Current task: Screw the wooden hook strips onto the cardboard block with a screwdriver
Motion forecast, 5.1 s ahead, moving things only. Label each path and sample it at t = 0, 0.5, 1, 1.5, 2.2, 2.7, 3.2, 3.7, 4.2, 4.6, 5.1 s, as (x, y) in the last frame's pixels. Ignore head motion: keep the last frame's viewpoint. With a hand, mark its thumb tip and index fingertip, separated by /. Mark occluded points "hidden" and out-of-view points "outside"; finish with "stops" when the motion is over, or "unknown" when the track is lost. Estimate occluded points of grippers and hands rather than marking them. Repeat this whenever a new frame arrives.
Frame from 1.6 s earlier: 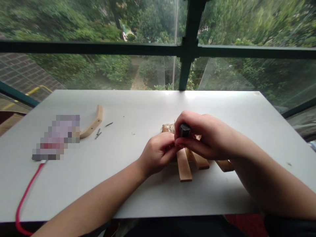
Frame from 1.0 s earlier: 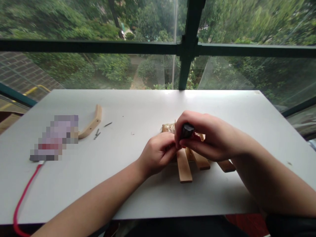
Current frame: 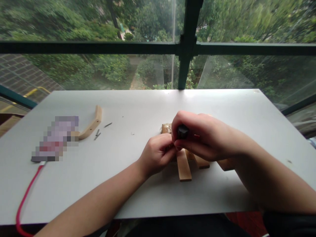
left hand: (178, 146)/(177, 152) (180, 144)/(174, 151) (180, 144)/(181, 148) (178, 146)/(184, 149) (181, 147)/(182, 146) (178, 146)/(177, 150) (181, 146)/(181, 148) (181, 147)/(179, 152) (182, 147)/(176, 155) (180, 146)/(185, 149) (180, 147)/(182, 150)
right hand: (181, 144)/(177, 138) (179, 141)/(179, 135) (187, 144)/(177, 139) (180, 143)/(182, 136) (181, 152)/(174, 137) (179, 143)/(181, 139) (182, 148)/(170, 133) (182, 144)/(179, 139) (178, 145)/(177, 136) (185, 143)/(176, 140) (178, 147)/(183, 141)

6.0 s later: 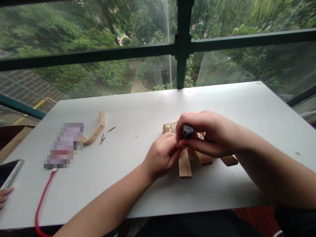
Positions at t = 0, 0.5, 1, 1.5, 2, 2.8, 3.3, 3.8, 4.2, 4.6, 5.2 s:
right hand: (183, 145)/(180, 140) (184, 145)/(181, 140) (183, 150)/(182, 140) (182, 146)/(183, 142) (181, 146)/(179, 138) (180, 146)/(180, 140) (180, 146)/(181, 139) (180, 144)/(180, 137) (192, 145)/(176, 139) (180, 142)/(181, 136) (184, 147)/(177, 137)

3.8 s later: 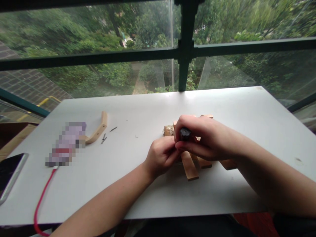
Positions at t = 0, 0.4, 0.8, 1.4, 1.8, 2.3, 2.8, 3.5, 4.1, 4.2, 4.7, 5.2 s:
black-handled screwdriver: (185, 134) (186, 137) (186, 133) (186, 136) (188, 138) (186, 139) (182, 138) (183, 140) (181, 142) (182, 142) (183, 136) (185, 134)
left hand: (183, 148)/(181, 152) (183, 148)/(180, 153) (182, 147)/(181, 153) (183, 148)/(183, 151) (183, 149)/(180, 153) (184, 150)/(182, 152) (181, 149)/(178, 155) (183, 149)/(180, 152) (183, 150)/(179, 154) (182, 150)/(178, 154) (176, 146)/(177, 151) (176, 147)/(179, 148)
right hand: (180, 146)/(181, 139) (192, 147)/(176, 141) (181, 144)/(182, 139) (185, 150)/(177, 140) (186, 147)/(181, 143) (188, 154)/(179, 145) (182, 147)/(179, 144) (180, 154)/(180, 145) (186, 152)/(183, 148) (184, 150)/(183, 147) (181, 146)/(181, 139) (182, 146)/(179, 139)

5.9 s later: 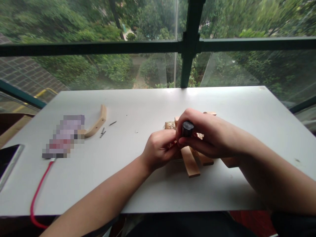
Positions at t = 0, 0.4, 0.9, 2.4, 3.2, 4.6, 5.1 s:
black-handled screwdriver: (187, 129) (189, 131) (188, 129) (187, 129) (190, 129) (187, 129) (194, 132)
left hand: (184, 143)/(177, 148) (185, 143)/(181, 148) (185, 144)/(182, 146) (185, 143)/(180, 149) (184, 143)/(179, 147) (184, 144)/(179, 149) (189, 147)/(184, 146)
right hand: (182, 140)/(181, 132) (191, 140)/(177, 132) (185, 138)/(183, 134) (191, 139)/(178, 132) (183, 142)/(181, 131) (186, 139)/(180, 133) (186, 144)/(185, 137)

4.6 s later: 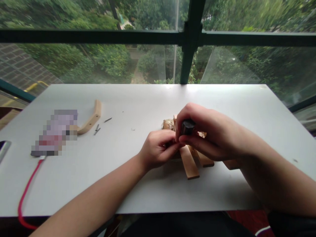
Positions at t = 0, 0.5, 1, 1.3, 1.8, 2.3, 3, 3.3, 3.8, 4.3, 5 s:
black-handled screwdriver: (187, 128) (194, 131) (195, 129) (192, 128) (189, 126) (190, 125) (187, 124) (186, 124) (188, 126) (185, 126) (185, 128)
left hand: (182, 143)/(177, 148) (188, 147)/(183, 146) (184, 146)/(185, 148) (184, 143)/(185, 146) (184, 141)/(180, 147) (184, 143)/(181, 142) (183, 142)/(178, 145) (183, 143)/(176, 147) (181, 141)/(180, 143) (181, 142)/(184, 144) (180, 142)/(182, 144)
right hand: (185, 138)/(179, 132) (185, 144)/(184, 136) (186, 141)/(184, 138) (182, 139)/(183, 134) (189, 138)/(180, 134) (183, 137)/(187, 131) (186, 135)/(186, 134) (182, 135)/(186, 131) (179, 140)/(189, 131) (183, 139)/(184, 135) (180, 140)/(187, 134)

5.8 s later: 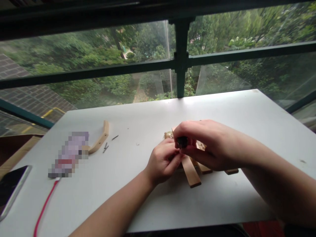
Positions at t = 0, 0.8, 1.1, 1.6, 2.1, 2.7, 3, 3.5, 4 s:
left hand: (182, 154)/(184, 158) (183, 153)/(178, 158) (181, 152)/(181, 155) (180, 152)/(180, 157) (182, 152)/(180, 154) (181, 152)/(184, 154) (184, 155)/(182, 154) (182, 153)/(178, 157) (183, 154)/(181, 152)
right hand: (188, 152)/(180, 146) (187, 152)/(181, 149) (180, 155)/(184, 145) (184, 150)/(181, 145) (179, 153)/(188, 144) (183, 150)/(188, 143) (180, 152)/(183, 146) (187, 151)/(172, 146) (179, 156)/(184, 147)

